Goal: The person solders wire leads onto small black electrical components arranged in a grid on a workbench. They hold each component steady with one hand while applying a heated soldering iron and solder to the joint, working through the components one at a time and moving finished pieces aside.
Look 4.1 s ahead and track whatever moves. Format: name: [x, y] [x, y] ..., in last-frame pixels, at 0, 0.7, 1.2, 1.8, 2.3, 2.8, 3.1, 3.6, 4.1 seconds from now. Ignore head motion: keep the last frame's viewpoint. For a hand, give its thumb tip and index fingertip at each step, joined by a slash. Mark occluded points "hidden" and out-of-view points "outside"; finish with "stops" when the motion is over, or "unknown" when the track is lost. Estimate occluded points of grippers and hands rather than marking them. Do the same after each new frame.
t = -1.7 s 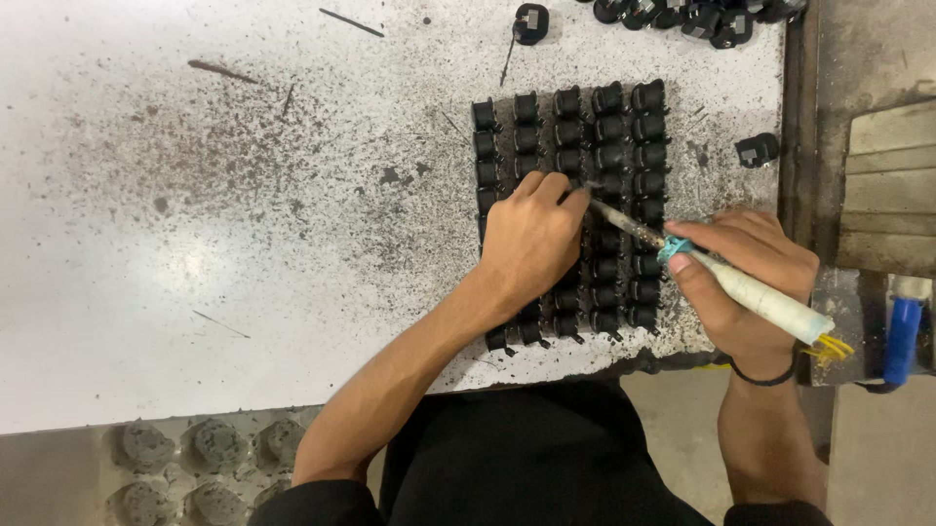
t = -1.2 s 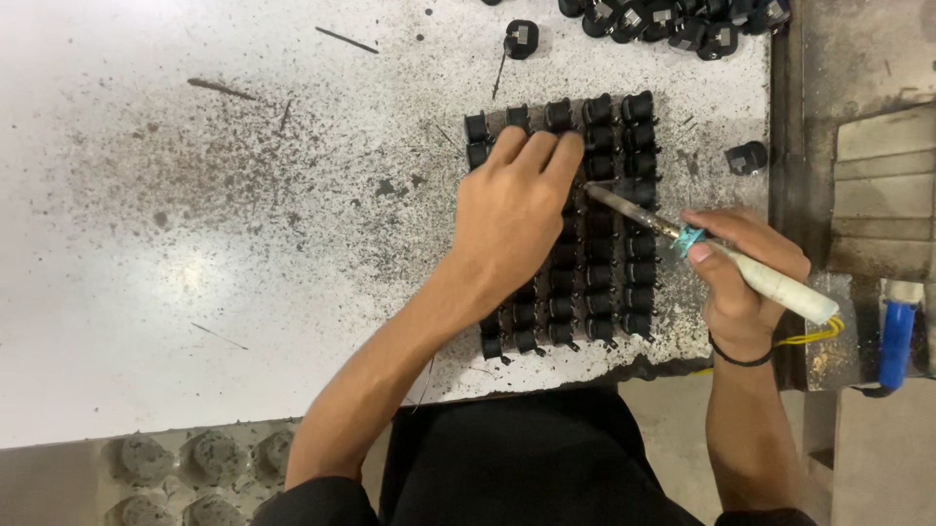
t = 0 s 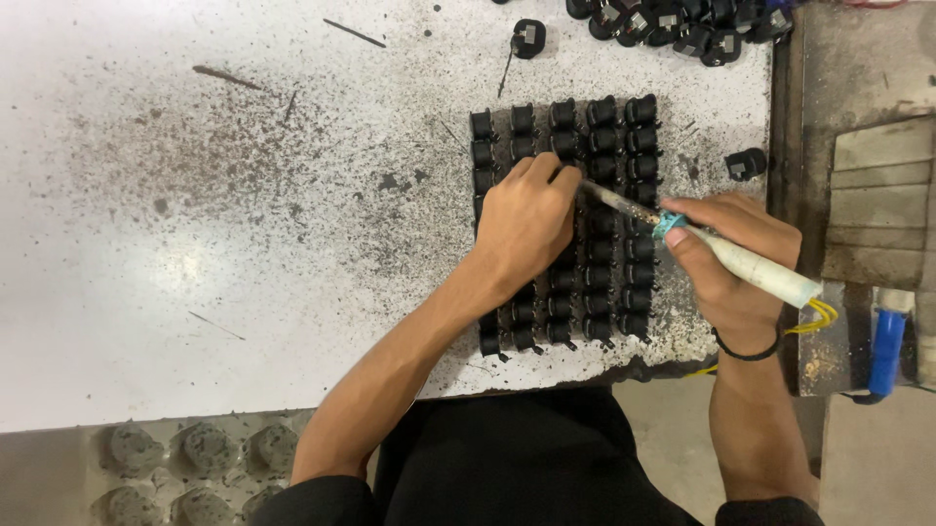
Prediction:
white soldering iron with teal collar and yellow cord: [711, 243] [717, 217] [711, 209] [713, 201] [728, 181] [712, 178] [714, 177] [710, 175] [719, 172]
thin solder wire: [579, 175] [577, 153] [579, 151] [581, 148] [582, 107] [578, 117] [586, 122] [587, 121] [557, 97]
left hand: [559, 199]/[568, 182] [545, 171]/[559, 153] [555, 175]/[564, 160] [562, 163]/[571, 141] [551, 120]/[579, 95] [551, 151]/[567, 124] [559, 148]/[572, 123] [559, 153]/[573, 123] [545, 106]/[543, 98]
right hand: [672, 231]/[673, 205] [695, 209]/[693, 188] [675, 198]/[682, 177] [681, 191]/[685, 173] [702, 170]/[698, 143] [686, 171]/[685, 150] [678, 168]/[684, 148] [674, 162]/[680, 146] [692, 161]/[697, 138]

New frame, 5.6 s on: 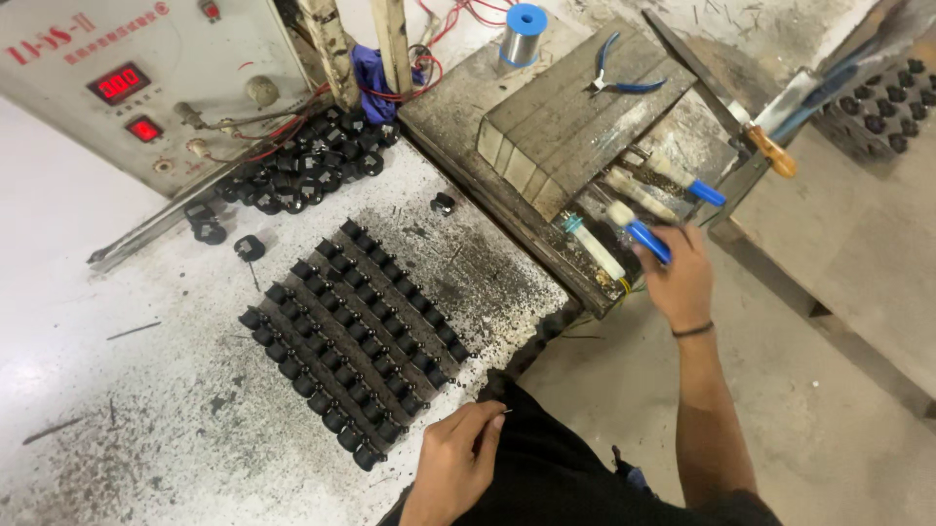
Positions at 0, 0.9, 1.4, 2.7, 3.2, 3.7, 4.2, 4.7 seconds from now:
blue-handled soldering iron: [635, 228] [708, 255] [601, 222] stops
cream taped soldering iron with green cord: [635, 190] [635, 190] [634, 191] [521, 367] [533, 423] [512, 426] [499, 434] [519, 396]
thin solder wire: [505, 411] [510, 414] [521, 417] [421, 426] [403, 431] [412, 426] [413, 426] [369, 440]
left hand: [499, 418]/[500, 406] [505, 420]/[510, 407] [515, 425]/[518, 415] [415, 444]/[413, 424] [399, 470]/[392, 432] [413, 459]/[404, 431] [418, 464]/[407, 433] [363, 479]/[350, 445]
right hand: [631, 239]/[649, 223] [708, 272]/[725, 260] [634, 201]/[646, 182] [557, 384]/[526, 345] [546, 428]/[534, 397] [524, 430]/[515, 398] [509, 436]/[502, 407] [532, 396]/[518, 374]

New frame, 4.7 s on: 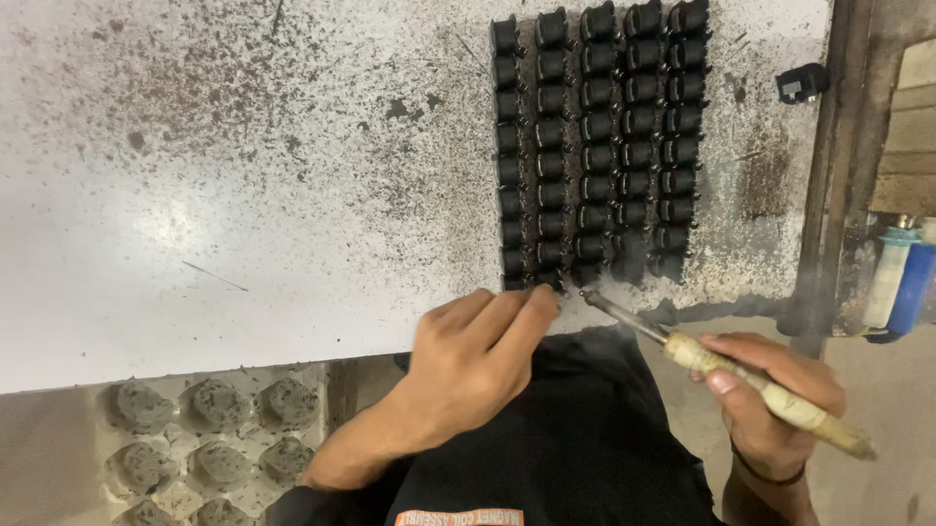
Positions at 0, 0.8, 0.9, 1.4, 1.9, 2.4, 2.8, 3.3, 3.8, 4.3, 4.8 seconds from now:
cream taped soldering iron with green cord: [709, 364] [668, 364] [670, 360] [660, 358] [681, 335] [648, 337] [685, 298] [667, 298] [656, 297] [686, 267] [674, 256]
thin solder wire: [560, 295] [563, 269] [562, 269] [568, 266] [559, 239] [573, 238] [569, 193] [567, 211] [570, 208] [576, 165] [567, 180]
left hand: [520, 320]/[543, 287] [537, 301]/[552, 267] [536, 300]/[551, 268] [549, 304]/[563, 264] [532, 263]/[552, 224] [543, 278]/[564, 238] [522, 240]/[546, 195] [541, 242]/[556, 211] [546, 243]/[562, 208] [523, 205]/[553, 159] [534, 215]/[549, 190]
right hand: [714, 370]/[709, 336] [665, 366]/[678, 336] [665, 359]/[679, 329] [655, 365]/[669, 330] [681, 341]/[693, 309] [645, 337]/[657, 309] [689, 304]/[693, 278] [654, 296]/[669, 268] [641, 299]/[656, 267] [692, 272]/[699, 243] [671, 257]/[682, 228]

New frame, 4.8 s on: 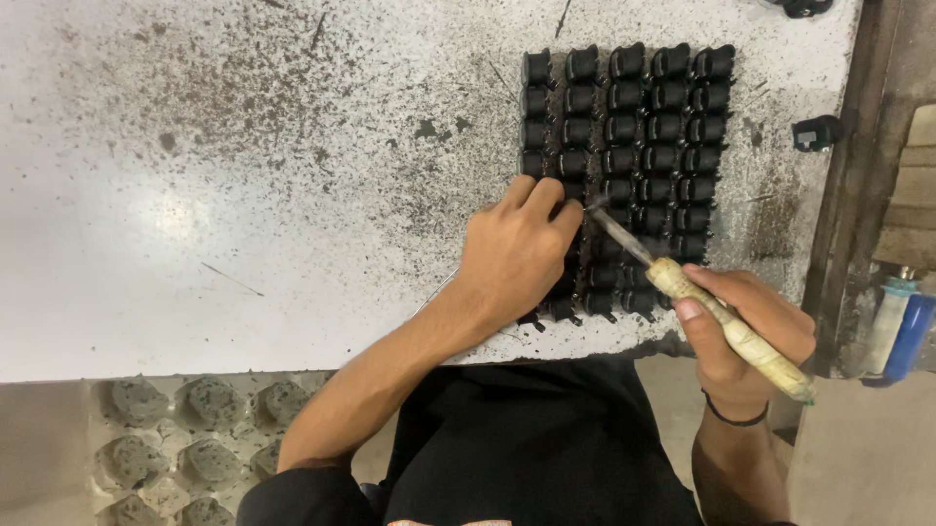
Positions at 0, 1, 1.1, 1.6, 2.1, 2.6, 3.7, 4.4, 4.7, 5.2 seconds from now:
cream taped soldering iron with green cord: [686, 292] [697, 267] [694, 265] [678, 251] [708, 229] [697, 214] [714, 182] [735, 162] [735, 145] [724, 142]
thin solder wire: [585, 209] [585, 178] [586, 178] [588, 173] [586, 139] [596, 140] [595, 112] [593, 102] [441, 269] [596, 73]
left hand: [549, 240]/[566, 218] [548, 202]/[566, 177] [551, 207]/[563, 190] [563, 200]/[575, 180] [555, 161]/[582, 127] [567, 177]/[576, 152] [559, 128]/[575, 114] [566, 143]/[572, 107] outside [555, 78]/[575, 66]
right hand: [683, 294]/[695, 266] [696, 273]/[703, 247] [691, 266]/[700, 240] [674, 258]/[689, 225] [718, 233]/[720, 212] [690, 210]/[704, 190] [715, 183]/[720, 164] [737, 162]/[743, 132] [744, 152]/[747, 126] [730, 144]/[735, 121]

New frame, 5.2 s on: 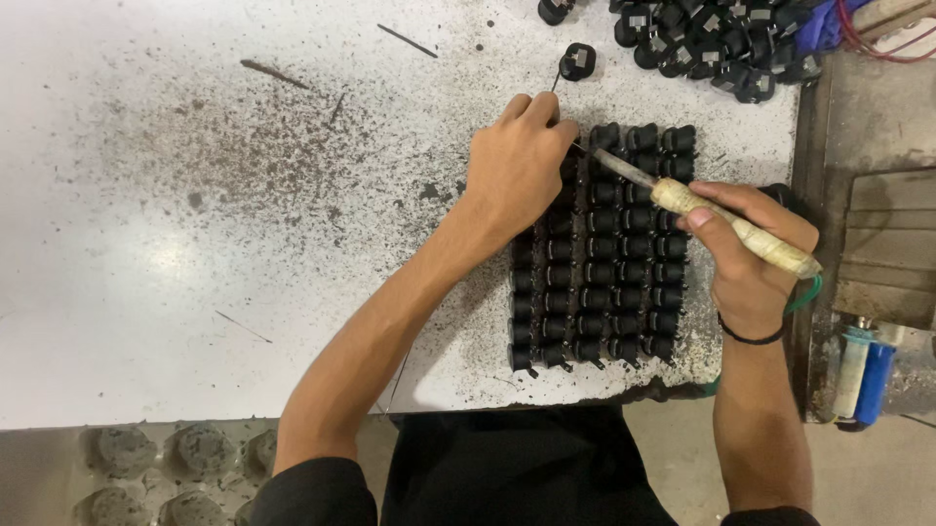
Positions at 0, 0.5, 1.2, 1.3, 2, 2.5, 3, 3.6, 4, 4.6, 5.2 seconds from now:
cream taped soldering iron with green cord: [692, 207] [685, 202] [696, 194] [703, 196] [650, 201] [645, 196] [657, 237] [641, 230] [652, 231] [643, 271] [635, 266]
thin solder wire: [579, 145] [587, 141] [520, 130] [523, 135] [541, 149] [544, 146] [532, 175] [548, 178] [528, 171] [537, 207] [542, 202]
left hand: [543, 148]/[560, 139] [554, 158]/[566, 144] [499, 145]/[511, 138] [491, 150]/[508, 134] [518, 169]/[523, 160] [526, 162]/[536, 143] [510, 188]/[518, 172] [525, 206]/[530, 189] [517, 176]/[516, 168] [514, 221]/[522, 210] [529, 211]/[533, 198]
right hand: [697, 209]/[700, 190] [686, 203]/[691, 188] [699, 193]/[700, 173] [707, 196]/[702, 179] [652, 201]/[651, 184] [643, 191]/[646, 171] [661, 236]/[663, 216] [644, 224]/[646, 204] [659, 228]/[660, 208] [645, 269]/[650, 251] [636, 259]/[644, 238]

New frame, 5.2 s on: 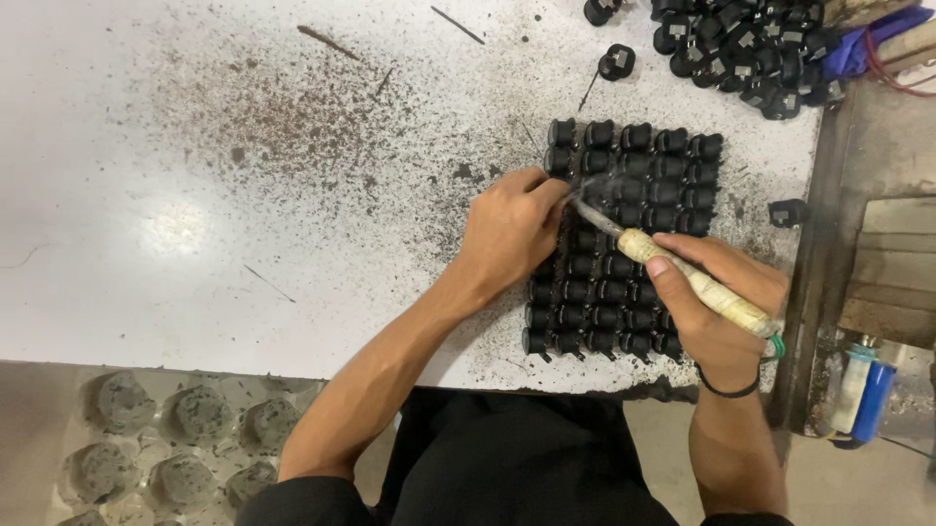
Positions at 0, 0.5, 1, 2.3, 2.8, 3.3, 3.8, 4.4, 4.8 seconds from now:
cream taped soldering iron with green cord: [658, 260] [664, 301] [657, 293] [646, 328] [658, 331] [643, 363] [625, 365] [637, 393] [627, 394]
thin solder wire: [569, 194] [557, 223] [561, 226] [556, 253] [553, 247] [551, 279] [556, 273] [542, 305] [551, 306]
left hand: [555, 201]/[560, 189] [536, 232]/[546, 220] [539, 236]/[546, 226] [533, 268]/[542, 256] [541, 253]/[542, 245] [530, 292]/[541, 279] [543, 287]/[552, 275] [521, 316]/[532, 302] [532, 320]/[545, 306]
right hand: [659, 253]/[669, 234] [669, 303]/[675, 279] [654, 290]/[668, 268] [645, 326]/[657, 304] [657, 330]/[669, 306] [648, 366]/[657, 343] [622, 366]/[635, 344] [644, 397]/[652, 374] [625, 392]/[637, 371]

